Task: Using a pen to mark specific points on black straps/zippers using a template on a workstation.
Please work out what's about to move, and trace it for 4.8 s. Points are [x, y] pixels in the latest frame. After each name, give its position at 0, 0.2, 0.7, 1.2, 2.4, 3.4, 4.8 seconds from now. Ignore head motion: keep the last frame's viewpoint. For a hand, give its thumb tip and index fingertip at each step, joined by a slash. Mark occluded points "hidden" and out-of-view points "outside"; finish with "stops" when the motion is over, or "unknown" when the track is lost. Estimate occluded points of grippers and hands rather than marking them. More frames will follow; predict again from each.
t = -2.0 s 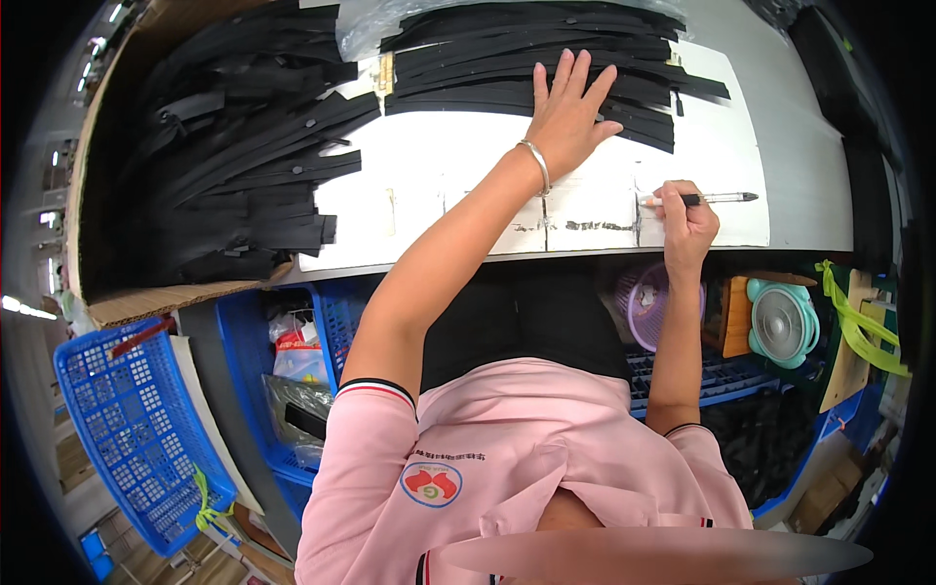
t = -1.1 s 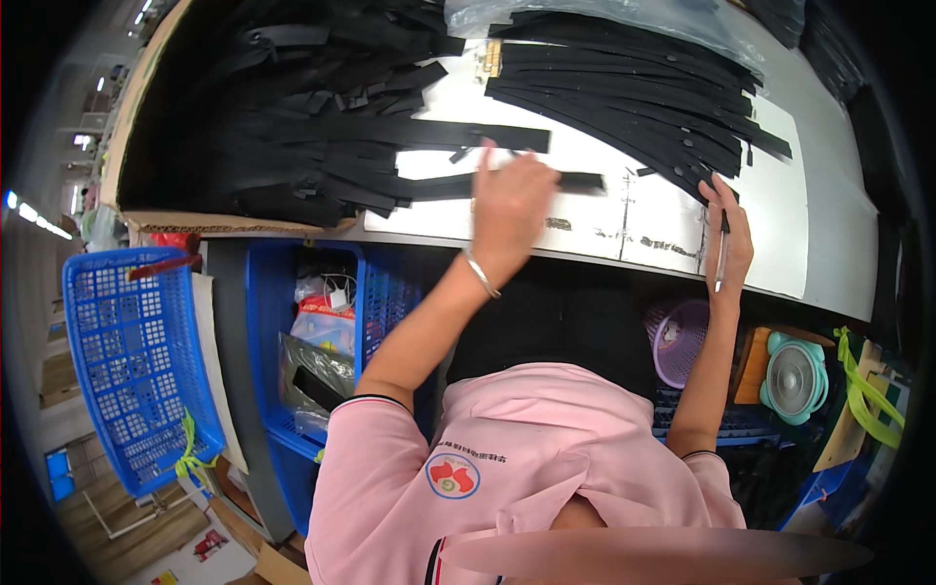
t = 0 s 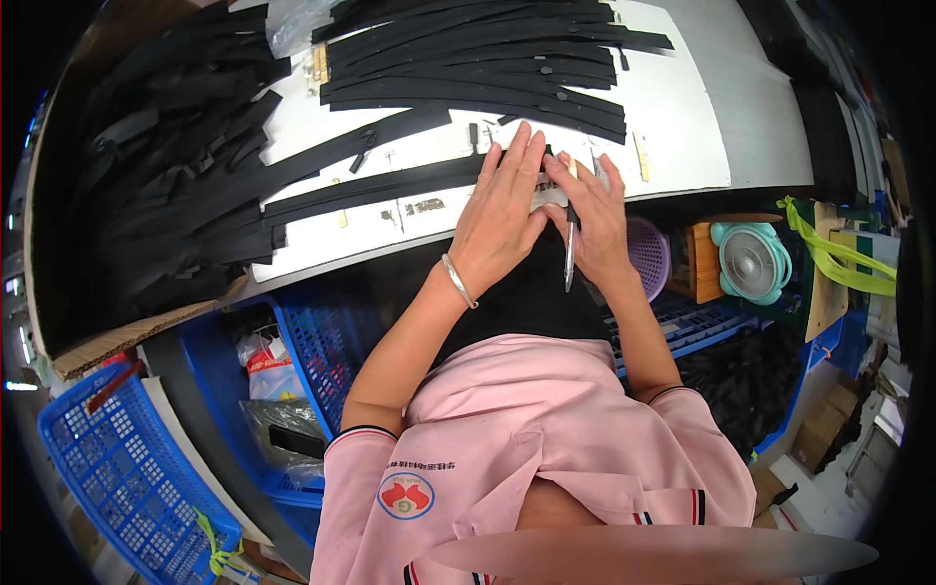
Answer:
marking pen: [570, 234] [606, 211] [625, 193] [609, 220] [637, 209] [462, 163] [563, 139]
black zipper: [409, 180] [440, 175] [476, 179] [478, 180] [484, 170] stops
pile of black zippers: [475, 51] [475, 51] [455, 16] [381, 21] stops
left hand: [550, 207]/[545, 139] [532, 189]/[522, 124] [543, 32]/outside [509, 71]/[505, 27] [431, 238]/[389, 194] [439, 232]/[397, 190] [512, 233]/[481, 175]
right hand: [546, 204]/[552, 166] [586, 191]/[594, 155] [604, 178]/[615, 155] [596, 188]/[608, 162] [632, 170]/[635, 145] [416, 167]/[418, 165] [517, 138]/[518, 152]

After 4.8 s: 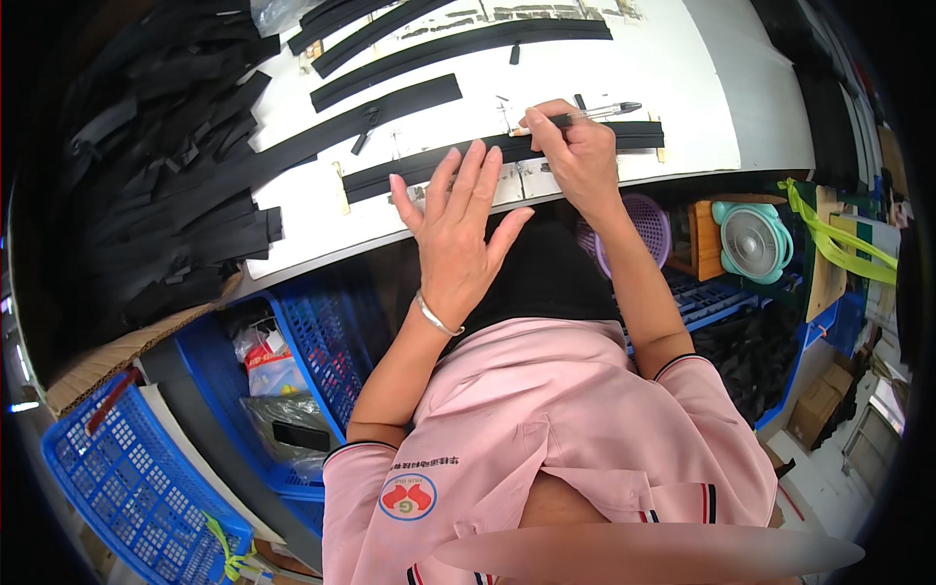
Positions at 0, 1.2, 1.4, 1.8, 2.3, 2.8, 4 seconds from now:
marking pen: [578, 117] [664, 121] [657, 119] [643, 122] [646, 121] [663, 137] [603, 109]
black zipper: [500, 149] [507, 147] [503, 145] [497, 149] [495, 151] [506, 145] [461, 88]
black zipper: [322, 136] [322, 136] [322, 136] [322, 136] [322, 136] [309, 148] [258, 164]
left hand: [525, 215]/[493, 154] [499, 195]/[486, 157] [561, 172]/[563, 144] [587, 147]/[590, 139] [589, 145]/[591, 136] [382, 113]/[369, 95] [347, 99]/[343, 87]
right hand: [530, 115]/[529, 130] [626, 110]/[613, 118] [622, 110]/[609, 117] [610, 113]/[607, 125] [612, 121]/[608, 137] [624, 109]/[616, 106] [571, 91]/[580, 60]

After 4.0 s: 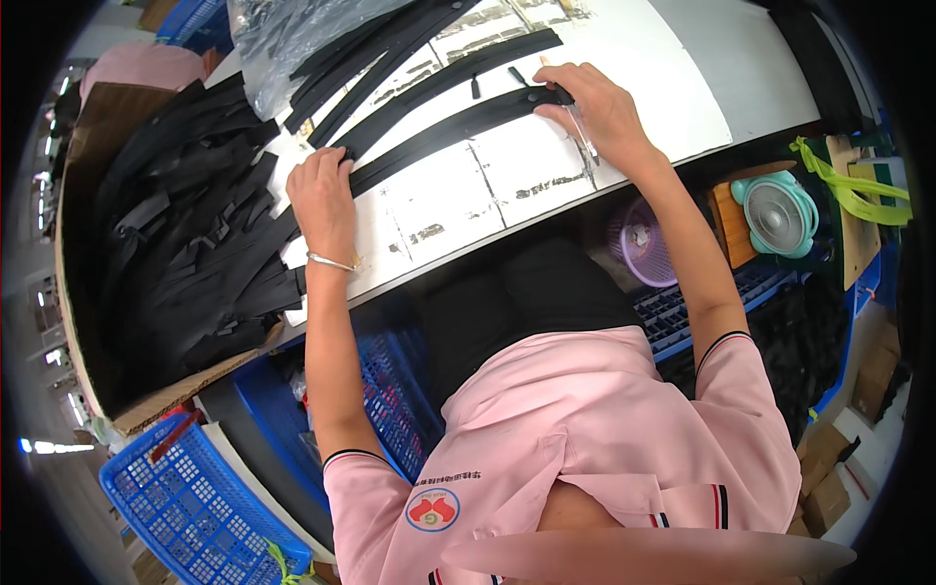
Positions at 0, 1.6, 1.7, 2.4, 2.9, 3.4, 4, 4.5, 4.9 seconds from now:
marking pen: [575, 120] [646, 189] [656, 186] [454, 174] [451, 178] [443, 192] [549, 133] [534, 141] [528, 145]
black zipper: [439, 135] [445, 61] stops
black zipper: [278, 234] [463, 192] [459, 194] [462, 192] [462, 193] [471, 190] [475, 187] stops
left hand: [346, 163]/[340, 153] [459, 252]/[409, 214] [459, 253]/[411, 215] [463, 251]/[393, 217] [461, 252]/[394, 217] [459, 254]/[395, 217] [456, 256]/[389, 220] [491, 208]/[483, 187] [483, 199]/[480, 192]
right hand: [541, 110]/[539, 79] [621, 159]/[615, 138] [622, 152]/[616, 130] [412, 200]/[421, 201] [414, 205]/[420, 203] [416, 219]/[424, 215] [499, 154]/[512, 164] [492, 159]/[506, 166] [492, 176]/[502, 177]

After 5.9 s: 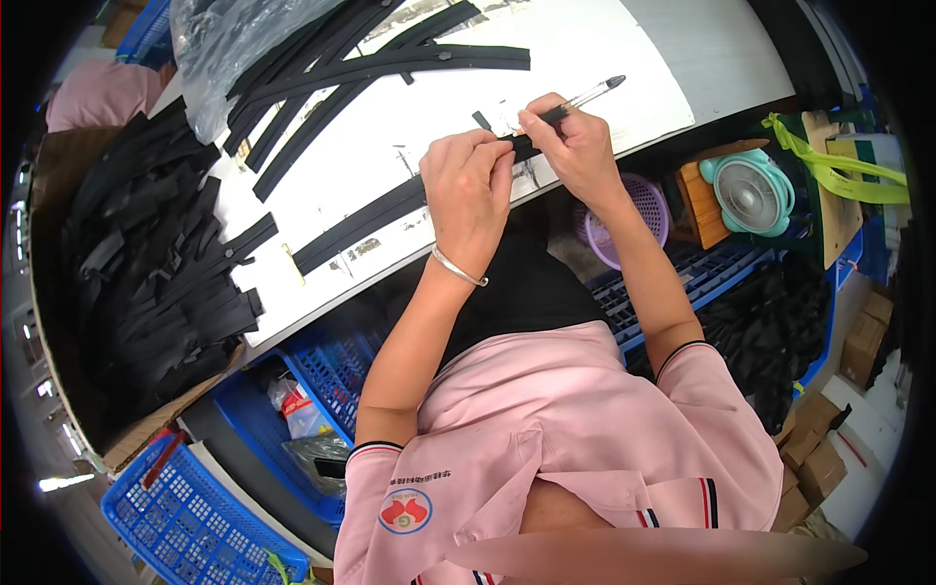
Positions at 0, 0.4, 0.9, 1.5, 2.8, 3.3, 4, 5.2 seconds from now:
marking pen: [573, 102] [574, 105] [581, 102] [602, 120] [558, 169] [562, 213] [594, 189] [374, 193]
black zipper: [420, 190] [419, 193] [427, 187] [413, 131] [404, 120] stops
black zipper: hidden hidden hidden hidden [329, 246] [413, 193] stops
left hand: [508, 156]/[508, 147] [506, 158]/[506, 150] [513, 165]/[511, 145] [373, 175]/[380, 137] [414, 176]/[409, 167] [435, 233]/[414, 196] [393, 265]/[343, 235] unknown
right hand: [522, 117]/[525, 122] [524, 122]/[534, 134] [533, 129]/[535, 138] [543, 110]/[536, 102] [526, 126]/[505, 105] [551, 174]/[535, 149] [555, 146]/[543, 116] [347, 228]/[352, 226]

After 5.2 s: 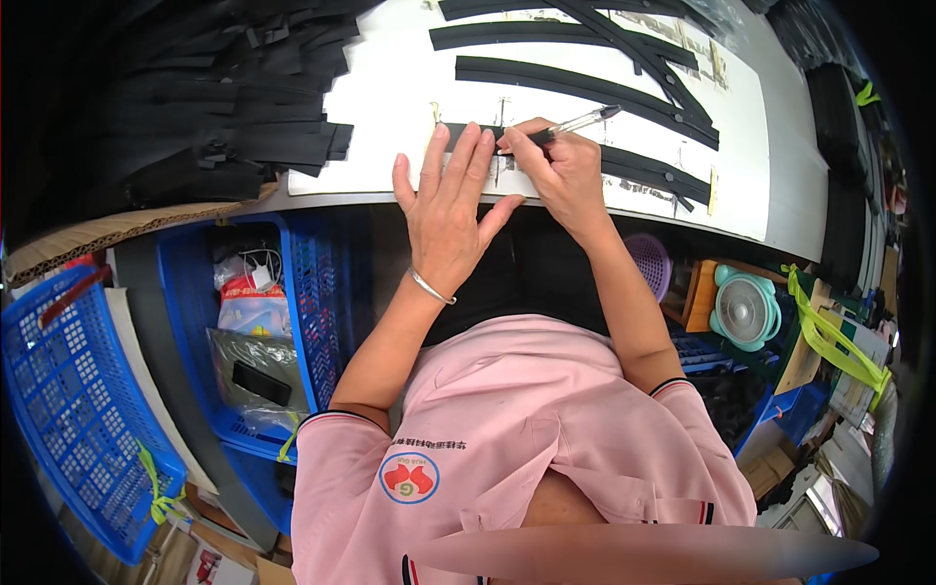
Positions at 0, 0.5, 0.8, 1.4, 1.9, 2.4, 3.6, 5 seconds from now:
marking pen: [560, 127] [615, 150] [664, 154] [658, 158] [646, 145] [728, 169] [710, 171] [727, 195]
black zipper: [592, 156] [577, 149] [609, 155] [630, 159] [652, 163] [677, 172] [676, 174] [626, 109]
right hand: [510, 137]/[506, 138] [560, 145]/[552, 151] [618, 137]/[608, 142] [614, 139]/[603, 144] [603, 154]/[598, 166] [698, 157]/[679, 159] [680, 157]/[670, 161] [705, 172]/[688, 170]

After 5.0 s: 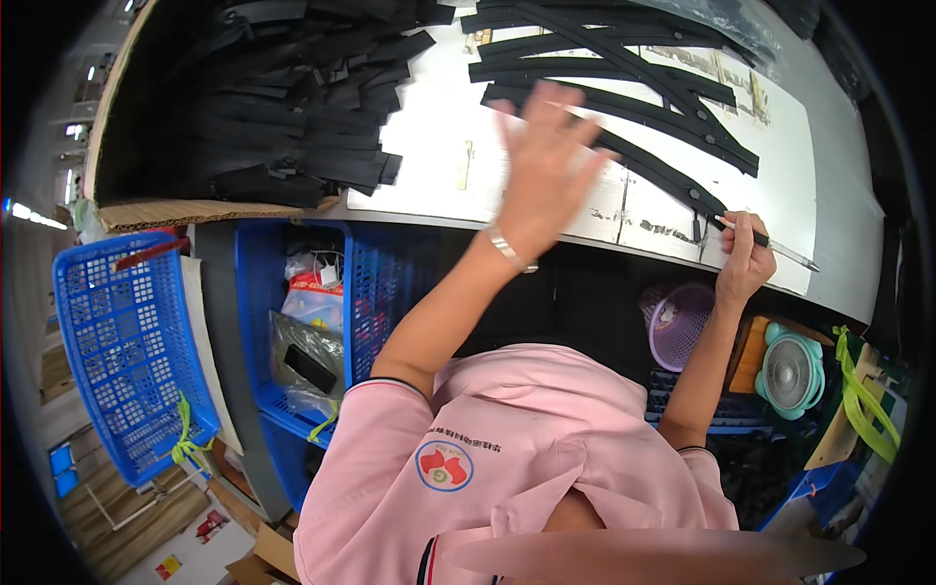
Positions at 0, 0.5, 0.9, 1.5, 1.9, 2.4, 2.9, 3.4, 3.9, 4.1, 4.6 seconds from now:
marking pen: [765, 241] [762, 238] [724, 236] [632, 217] [493, 153] [590, 165] [486, 192] [457, 228] [635, 204] [712, 242] [777, 284]
black zipper: [617, 146] [601, 135] [601, 135] [601, 135] [601, 135] [615, 138] [657, 127] stops
black zipper: hidden hidden hidden [355, 160] [361, 141] [399, 116] [413, 106] stops
black zipper: hidden hidden hidden hidden hidden hidden hidden [405, 189] [482, 155] [564, 166] [630, 200]
left hand: [599, 164]/[591, 131] [383, 128]/[358, 113] [427, 128]/[409, 108] [429, 141]/[425, 128] [446, 118]/[447, 107] [439, 58]/[439, 45] [444, 96]/[448, 83] [333, 114]/[356, 88] [434, 171]/[422, 135] [432, 145]/[421, 110] [528, 221]/[530, 179]
right hand: [743, 216]/[726, 214] [737, 211]/[722, 210] [710, 194]/[714, 170] [630, 188]/[627, 160] [506, 139]/[478, 114] [589, 140]/[591, 120] [483, 175]/[468, 161] [447, 190]/[438, 172] [610, 188]/[615, 158] [696, 225]/[705, 194] [759, 260]/[767, 236]

